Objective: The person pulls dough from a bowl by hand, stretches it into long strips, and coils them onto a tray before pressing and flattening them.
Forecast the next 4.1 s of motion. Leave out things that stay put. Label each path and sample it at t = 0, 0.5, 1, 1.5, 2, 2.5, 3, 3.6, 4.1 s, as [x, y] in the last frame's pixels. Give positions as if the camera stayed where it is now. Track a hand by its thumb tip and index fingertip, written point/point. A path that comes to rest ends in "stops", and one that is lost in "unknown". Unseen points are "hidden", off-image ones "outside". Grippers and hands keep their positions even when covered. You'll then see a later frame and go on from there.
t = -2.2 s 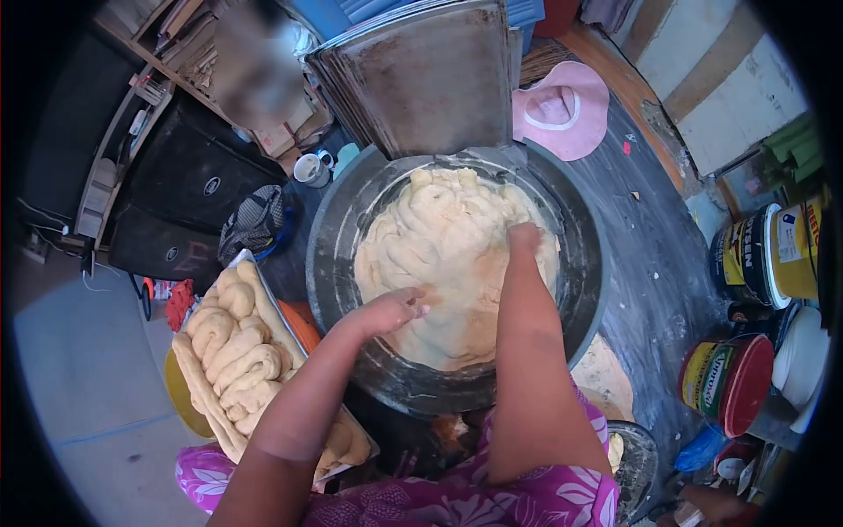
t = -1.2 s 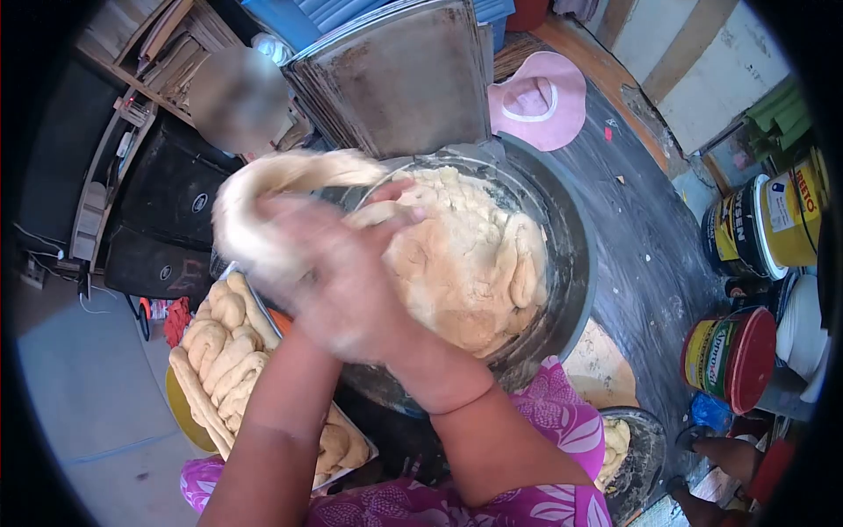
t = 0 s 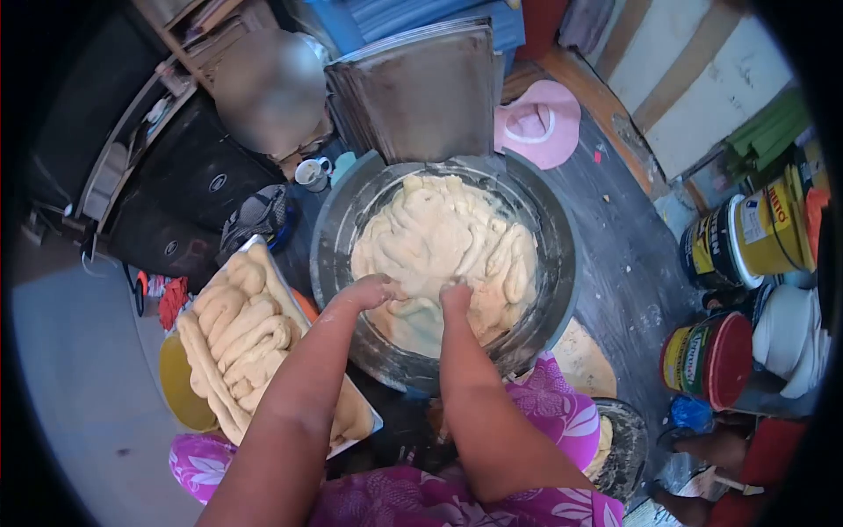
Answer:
long dough strip: [441, 279] [397, 290] [405, 340] [418, 317] [271, 221] [315, 413] [223, 385] [212, 351] [230, 341]
left hand: [398, 301]/[392, 284] [333, 225]/[373, 233] [345, 309]/[429, 256] [371, 307]/[438, 242] unknown
right hand: [443, 286]/[449, 278] [401, 317]/[373, 282] [407, 345]/[446, 236] [447, 295]/[488, 207] [389, 355]/[396, 333] [316, 483]/[307, 450] [304, 473]/[280, 429] [251, 435]/[233, 399] [247, 352]/[246, 318]

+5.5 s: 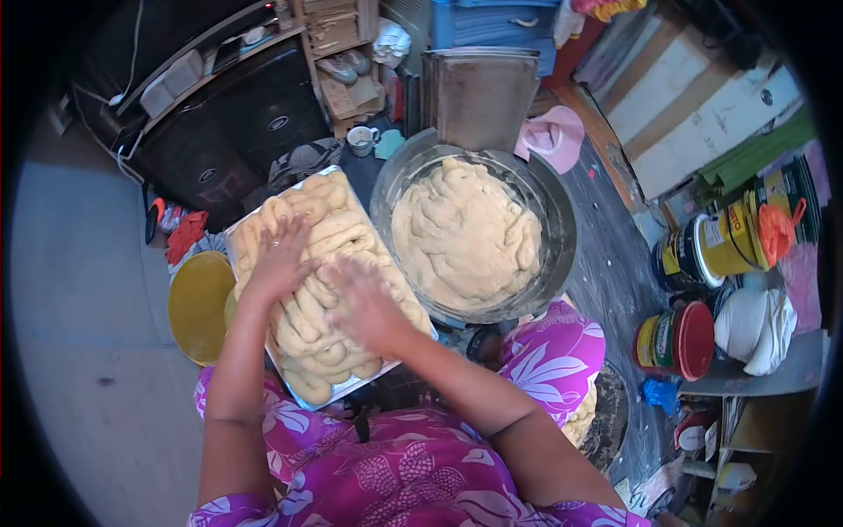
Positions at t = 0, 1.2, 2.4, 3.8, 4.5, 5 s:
long dough strip: hidden [557, 197] [484, 247] [538, 169] [477, 159] [500, 171]
left hand: [319, 263]/[308, 221] [479, 299]/[472, 271] [468, 203]/[476, 222] [502, 183]/[490, 185] [511, 120]/[505, 122] [468, 219]/[460, 212]
right hand: [332, 315]/[338, 264] [562, 188]/[560, 185] [513, 258]/[511, 247] [586, 159]/[585, 151] [459, 216]/[451, 212] [544, 147]/[523, 143]

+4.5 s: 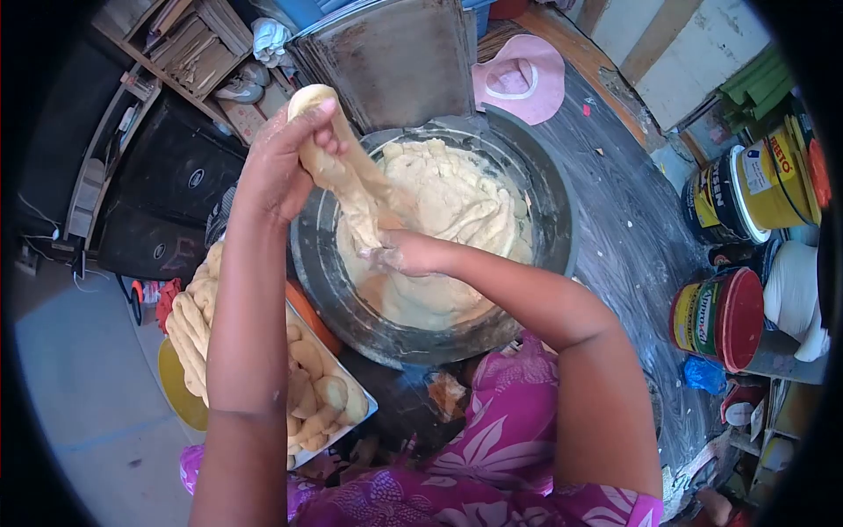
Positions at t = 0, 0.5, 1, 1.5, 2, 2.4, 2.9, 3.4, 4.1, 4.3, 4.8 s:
long dough strip: [342, 178] [410, 166] [433, 133] [466, 257] [483, 247] [466, 248] [477, 224] [483, 216] [476, 251] [452, 249] [460, 243]
left hand: [335, 108]/[340, 111] [396, 240]/[394, 225] [361, 169]/[364, 143] [428, 304]/[407, 266] [413, 298]/[404, 294] [436, 295]/[436, 275] [411, 281]/[408, 258] [431, 285]/[433, 277] [406, 297]/[408, 295] [392, 290]/[387, 282] [470, 311]/[460, 281]
right hand: [363, 256]/[363, 244] [446, 115]/[417, 118] [539, 83]/[521, 72] [501, 229]/[500, 214] [466, 280]/[441, 270] [458, 279]/[450, 267] [495, 206]/[506, 186] [497, 238]/[496, 230] [502, 286]/[499, 283] [496, 233]/[496, 226] [471, 207]/[472, 193]

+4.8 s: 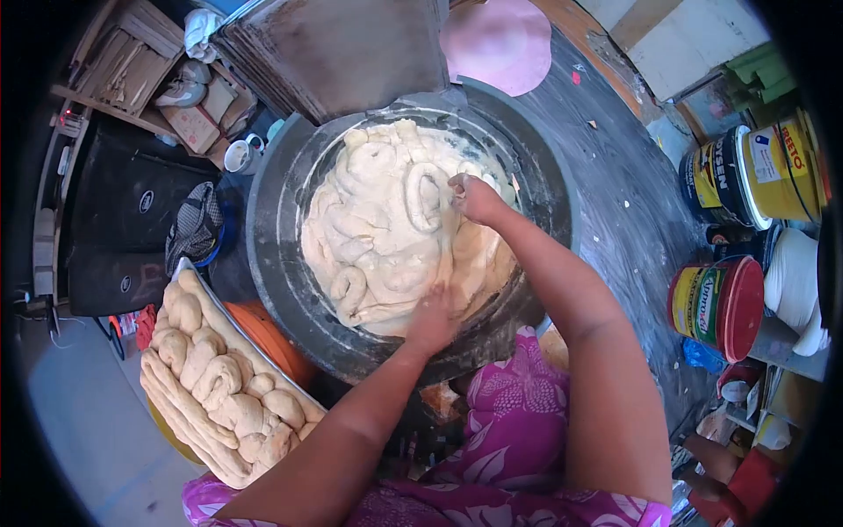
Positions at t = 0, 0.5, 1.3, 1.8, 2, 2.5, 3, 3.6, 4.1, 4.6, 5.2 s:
long dough strip: [441, 244] [442, 242] [461, 234] [465, 238] [447, 279] [450, 269] [396, 256] hidden hidden hidden hidden
left hand: [458, 319]/[444, 285] [435, 301]/[435, 299] [443, 303]/[435, 293] [437, 307]/[438, 303] [375, 330]/[367, 325] [429, 348]/[425, 307] [441, 296]/[407, 254] unknown
right hand: [451, 202]/[451, 184] [443, 193]/[425, 169] [475, 178]/[466, 177] [488, 220]/[492, 202] [472, 263]/[475, 260] [466, 217]/[478, 196] [374, 250]/[371, 238] [292, 388]/[292, 368] unknown

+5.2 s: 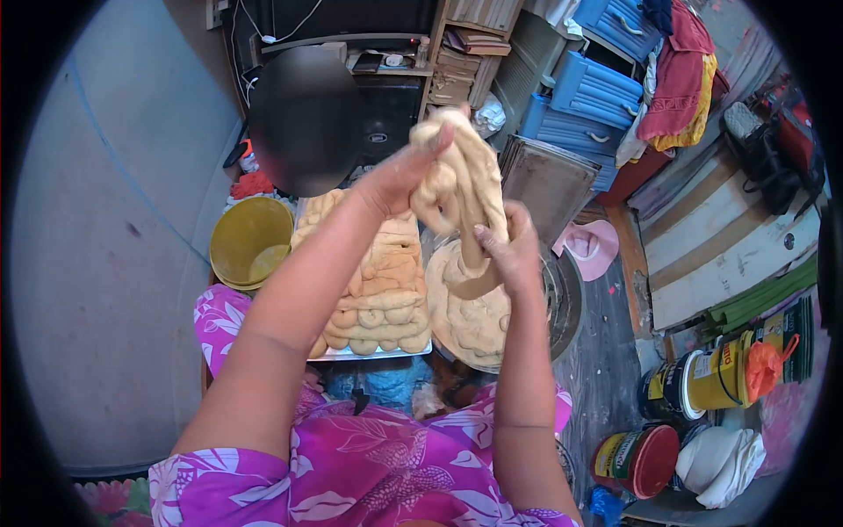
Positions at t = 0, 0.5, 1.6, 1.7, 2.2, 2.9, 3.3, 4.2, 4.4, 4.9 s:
long dough strip: [468, 184] [349, 152] [388, 197] [384, 204] [363, 190] [400, 255] [392, 264] [392, 268] [384, 273] [332, 272]
left hand: [440, 125]/[468, 113] [306, 2]/outside [405, 133]/[381, 148] [400, 148]/[377, 154] [372, 111]/[357, 121] [412, 334]/[411, 337] [392, 382]/[399, 379] [397, 364]/[408, 358] [395, 334]/[411, 302] [269, 272]/[262, 272]
right hand: [475, 228]/[491, 209] [416, 268]/[421, 249] [383, 298]/[387, 273] [382, 297]/[388, 274] [368, 288]/[377, 265] [392, 199]/[405, 209] [385, 202]/[393, 197] [374, 203]/[391, 183] [411, 294]/[399, 267] [385, 294]/[382, 268]

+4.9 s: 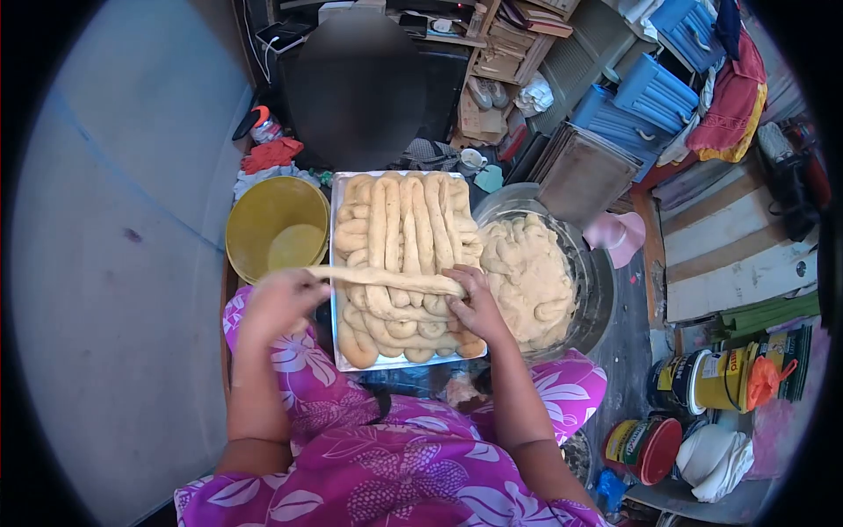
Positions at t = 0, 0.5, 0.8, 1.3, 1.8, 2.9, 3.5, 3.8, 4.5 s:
long dough strip: [393, 279] [413, 251] [408, 269] [411, 274] stops
long dough strip: hidden hidden hidden hidden hidden [552, 309] [573, 242] [543, 250] [546, 260]
left hand: [328, 295]/[312, 289] [411, 278]/[398, 219] [370, 297]/[356, 255] [391, 278]/[383, 249] [382, 253]/[370, 228] [522, 326]/[510, 295] [546, 308]/[537, 284] [544, 296]/[540, 269] [537, 240]/[537, 256]
right hand: [452, 304]/[449, 275] [435, 249]/[443, 224] [452, 274]/[473, 240] [424, 294]/[439, 261] [446, 233]/[467, 214] [546, 305]/[548, 321] [567, 245]/[575, 241] [549, 243]/[544, 240] [556, 276]/[549, 268]

